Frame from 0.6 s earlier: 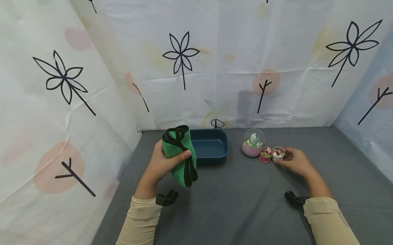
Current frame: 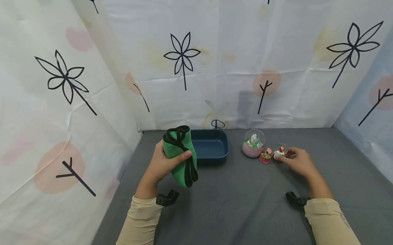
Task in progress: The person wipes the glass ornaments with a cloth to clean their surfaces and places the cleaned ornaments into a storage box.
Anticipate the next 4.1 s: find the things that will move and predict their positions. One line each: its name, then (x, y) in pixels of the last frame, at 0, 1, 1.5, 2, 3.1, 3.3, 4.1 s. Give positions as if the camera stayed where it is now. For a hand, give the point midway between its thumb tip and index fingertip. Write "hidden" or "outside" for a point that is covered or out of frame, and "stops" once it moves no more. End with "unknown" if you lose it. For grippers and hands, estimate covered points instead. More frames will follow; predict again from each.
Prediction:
green cloth with black trim: (181, 154) (185, 156) (193, 162) (204, 169) (206, 171) stops
Santa snow globe with white base: (281, 152) (278, 134) (249, 145) (228, 164) (219, 164) stops
left hand: (186, 149) (190, 151) (200, 156) (213, 161) (215, 163) stops
right hand: (281, 158) (278, 138) (252, 152) (230, 169) (227, 168) stops

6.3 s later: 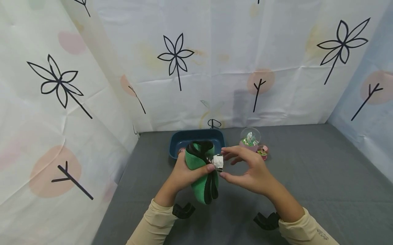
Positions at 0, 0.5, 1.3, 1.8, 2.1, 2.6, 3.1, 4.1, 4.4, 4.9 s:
Santa snow globe with white base: (214, 162) (215, 162) (214, 162) (215, 163) (216, 163) (215, 162) (217, 163) (217, 163) (219, 164) (229, 164)

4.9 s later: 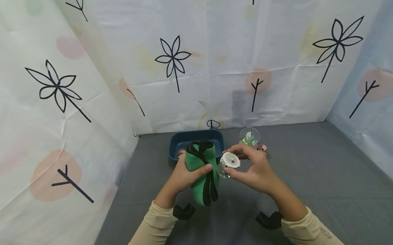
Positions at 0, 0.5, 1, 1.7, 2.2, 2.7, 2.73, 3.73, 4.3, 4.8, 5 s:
Santa snow globe with white base: (228, 164) (231, 161) (228, 159) (224, 164) (222, 165) (219, 164) (219, 164) (217, 166) (217, 165) (214, 162) (214, 162)
right hand: (226, 164) (227, 161) (222, 161) (221, 167) (221, 168) (222, 166) (222, 166) (219, 171) (220, 166) stops

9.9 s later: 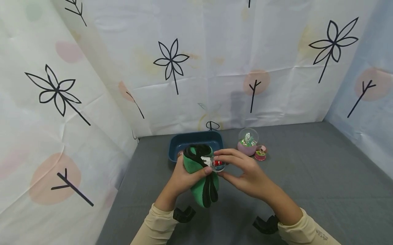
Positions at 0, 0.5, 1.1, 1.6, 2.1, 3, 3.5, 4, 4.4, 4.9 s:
green cloth with black trim: (201, 174) (201, 174) (200, 173) (200, 173) (200, 174) (199, 174) (194, 169) (177, 163) (165, 161) (159, 160)
Santa snow globe with white base: (214, 163) (214, 163) (212, 162) (212, 163) (211, 163) (213, 164) (217, 160) (219, 160) (213, 155) (201, 151)
left hand: (210, 162) (211, 164) (209, 162) (209, 163) (209, 163) (208, 162) (200, 159) (181, 155) (169, 152) (161, 149)
right hand: (217, 169) (217, 164) (217, 168) (216, 168) (218, 163) (216, 168) (222, 163) (222, 160) (213, 154) (199, 148)

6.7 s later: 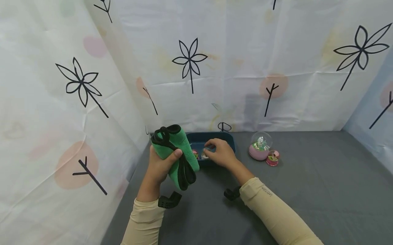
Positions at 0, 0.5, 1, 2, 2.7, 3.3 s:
green cloth with black trim: (176, 156) (177, 156) (178, 157) (183, 157) stops
left hand: (179, 146) (181, 147) (182, 147) (188, 148) stops
right hand: (203, 150) (210, 149) (229, 149) (280, 140) (278, 147) (274, 152)

